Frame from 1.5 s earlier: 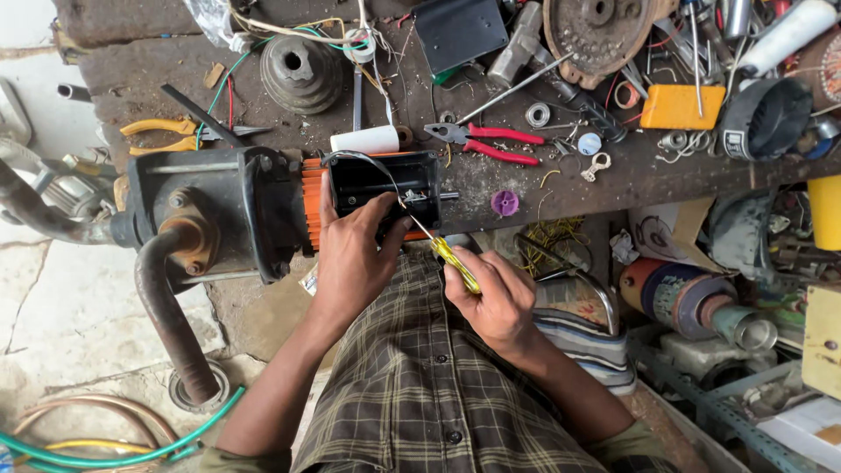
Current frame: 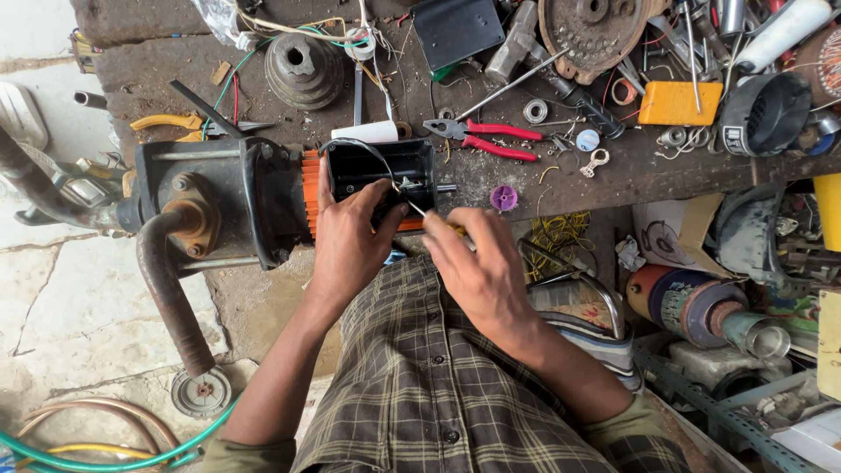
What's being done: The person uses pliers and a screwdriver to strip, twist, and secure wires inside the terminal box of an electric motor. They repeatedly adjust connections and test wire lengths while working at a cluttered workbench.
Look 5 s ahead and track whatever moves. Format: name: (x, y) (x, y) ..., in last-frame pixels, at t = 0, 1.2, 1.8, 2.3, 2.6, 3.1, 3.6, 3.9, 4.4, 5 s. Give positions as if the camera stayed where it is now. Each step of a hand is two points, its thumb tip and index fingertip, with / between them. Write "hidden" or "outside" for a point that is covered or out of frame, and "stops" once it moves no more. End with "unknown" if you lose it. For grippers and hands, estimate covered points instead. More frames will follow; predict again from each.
yellow-handled screwdriver: (444, 227) hidden hidden hidden hidden hidden (511, 177) stops
left hand: (403, 207)/(390, 181) (409, 210)/(398, 190) (405, 197)/(396, 192) (422, 203)/(402, 184) (407, 211)/(397, 196) (396, 207)/(390, 189) (392, 209)/(393, 188) (395, 210)/(397, 189) (391, 208)/(390, 181) (376, 206)/(386, 180)
right hand: (433, 240)/(435, 217) (401, 192)/(390, 182) (408, 185)/(398, 180) (412, 181)/(409, 174) (420, 184)/(422, 173) (420, 188)/(424, 175) (424, 186)/(424, 176) (422, 186)/(417, 175) (418, 181)/(410, 174) (411, 179)/(405, 171)

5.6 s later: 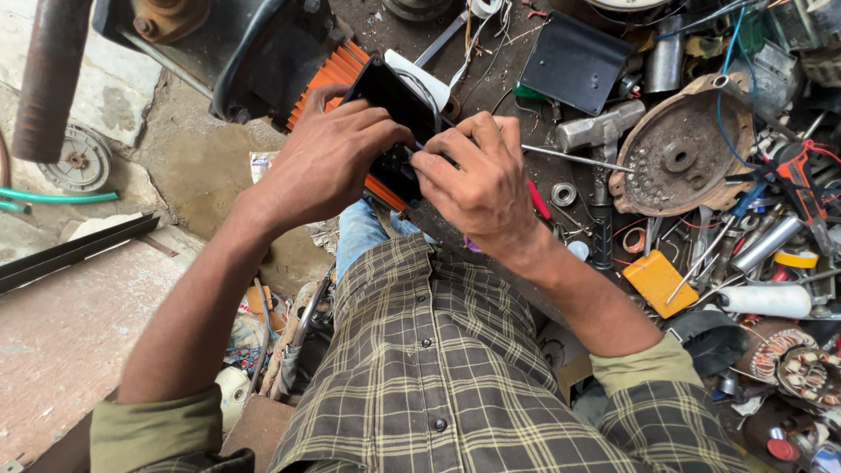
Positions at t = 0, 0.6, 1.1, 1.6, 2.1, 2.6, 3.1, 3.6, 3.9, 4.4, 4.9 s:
yellow-handled screwdriver: (513, 238) (513, 238) (513, 238) (513, 238) (513, 238) (506, 237) (515, 236) (409, 217) (411, 214) (402, 211) (395, 199)
black motor lead wire: (423, 89) (421, 94) (413, 93) (423, 97) (427, 90) (420, 106) (408, 103) (405, 93) stops
left hand: (377, 148)/(403, 137) (374, 145)/(398, 142) (376, 148)/(398, 144) (384, 166)/(415, 136) (387, 171)/(437, 132) (372, 169)/(421, 153) (368, 171)/(405, 150) (369, 159)/(397, 135) (372, 153)/(399, 130) stops
right hand: (419, 171)/(415, 156) (412, 169)/(409, 153) (416, 170)/(408, 153) (418, 165)/(420, 155) (421, 162)/(442, 150) (517, 234)/(529, 230) (505, 227)/(522, 221) (386, 208)/(400, 181) (387, 205)/(402, 182) (380, 199)/(398, 178) (383, 195)/(393, 198)

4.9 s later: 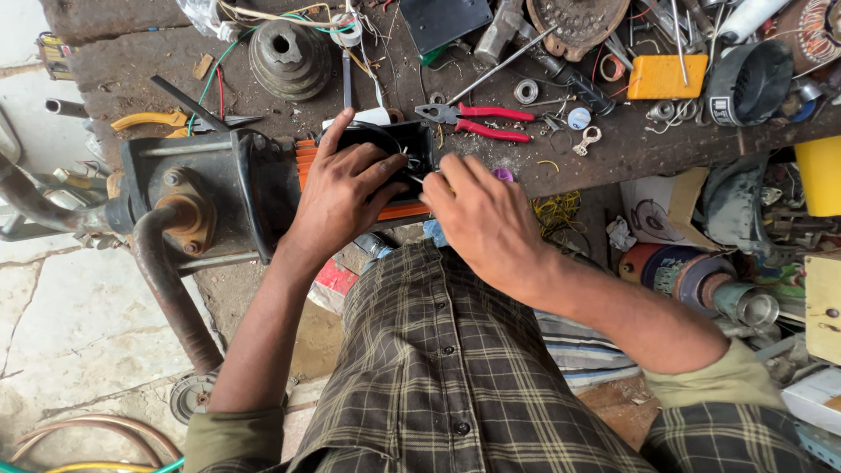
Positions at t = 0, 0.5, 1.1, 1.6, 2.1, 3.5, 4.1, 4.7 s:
right hand: (435, 197)/(443, 193) (416, 197)/(443, 196) (429, 202)/(431, 181) (435, 208)/(433, 184) (434, 200)/(435, 184) (433, 196)/(428, 178) (436, 195)/(423, 176) (444, 200)/(424, 174)

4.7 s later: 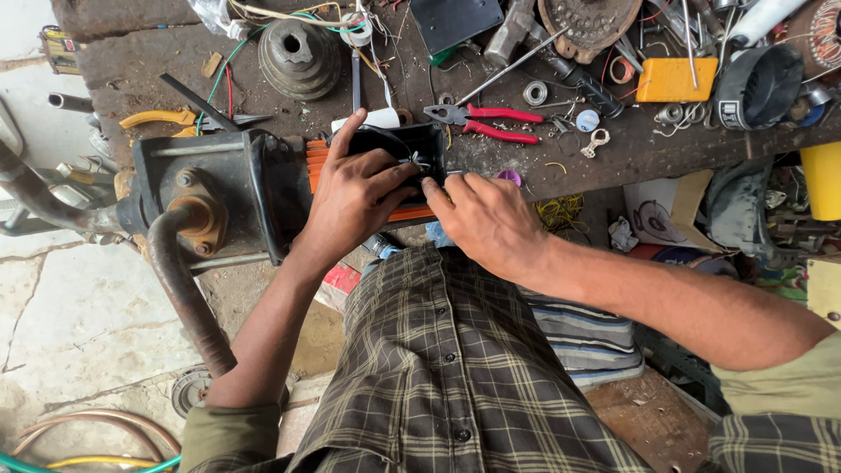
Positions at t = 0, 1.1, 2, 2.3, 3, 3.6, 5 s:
yellow-handled screwdriver: hidden (479, 175) (455, 212) (448, 223) (459, 242) (456, 241) (466, 274)
red motor lead wire: hidden hidden (404, 211) (408, 221) (414, 225) (424, 228) (426, 248)
small black wire sleeve piece: hidden hidden hidden (412, 235) (423, 241) (443, 261) hidden
left hand: (412, 193)/(417, 171) (395, 203)/(383, 165) (418, 227)/(394, 210) (424, 234)/(421, 234) (417, 241)/(430, 235) (417, 249)/(446, 260) (456, 305)/(456, 311)
right hand: (455, 203)/(436, 177) (445, 176)/(440, 161) (416, 208)/(404, 202) (422, 209)/(410, 210) (432, 221)/(416, 225) (430, 214)/(417, 224) (441, 255)/(428, 254)

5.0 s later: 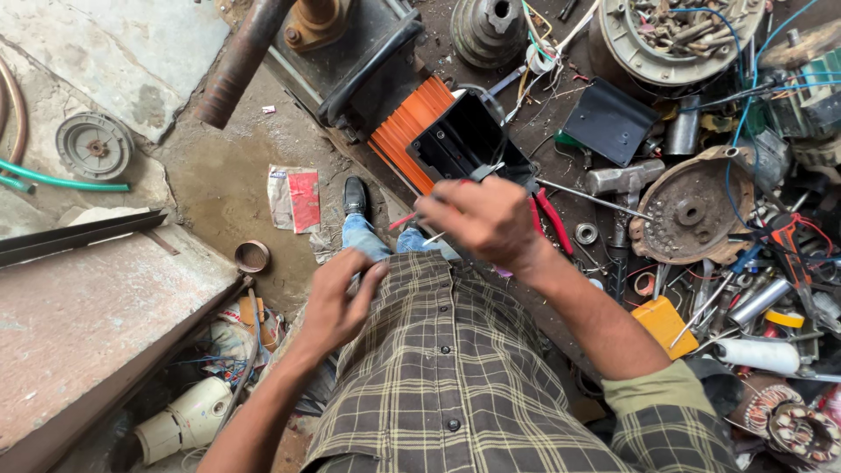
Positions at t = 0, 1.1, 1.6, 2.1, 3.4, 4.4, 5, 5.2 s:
yellow-handled screwdriver: (440, 236) (456, 226) (465, 213) (567, 262) outside stops
grey cable with blue end: hidden hidden hidden hidden hidden (603, 209) (579, 245) (578, 317)
red motor lead wire: (410, 217) (425, 207) (422, 205) outside stops
small black wire sleeve piece: hidden (392, 230) (336, 260) (424, 267) hidden hidden hidden hidden
left hand: (379, 272)/(372, 278) (418, 222)/(402, 231) (337, 253)/(348, 266) (434, 282)/(435, 262) (615, 387)/(639, 388) (564, 395)/(585, 395) (571, 396)/(589, 397) (563, 405)/(582, 406)
right hand: (423, 222)/(418, 210) (446, 204)/(433, 194) (452, 195)/(436, 183) (537, 232)/(538, 216) (567, 348)/(566, 345) (551, 238)/(555, 232) (554, 259)/(552, 259) (586, 313)/(581, 306)

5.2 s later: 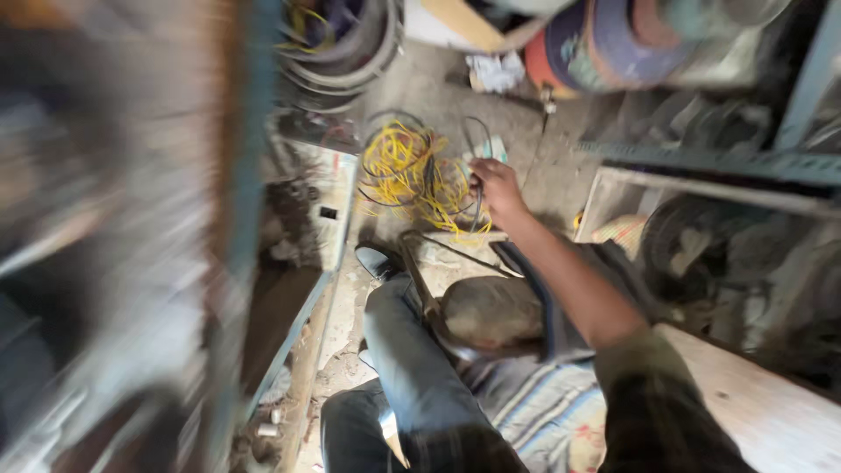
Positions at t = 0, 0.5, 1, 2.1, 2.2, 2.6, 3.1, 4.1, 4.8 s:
grey cable with blue end: (478, 177) (428, 419) (232, 418) outside outside outside outside outside (48, 415)
left hand: (232, 350)/(210, 340) (265, 377)/(247, 365) (242, 344)/(226, 332) outside outside outside outside outside (83, 429)/(93, 404)
right hand: (472, 166)/(465, 168) (518, 445)/(496, 416) outside outside outside (159, 463)/(194, 445) outside (4, 469)/outside outside

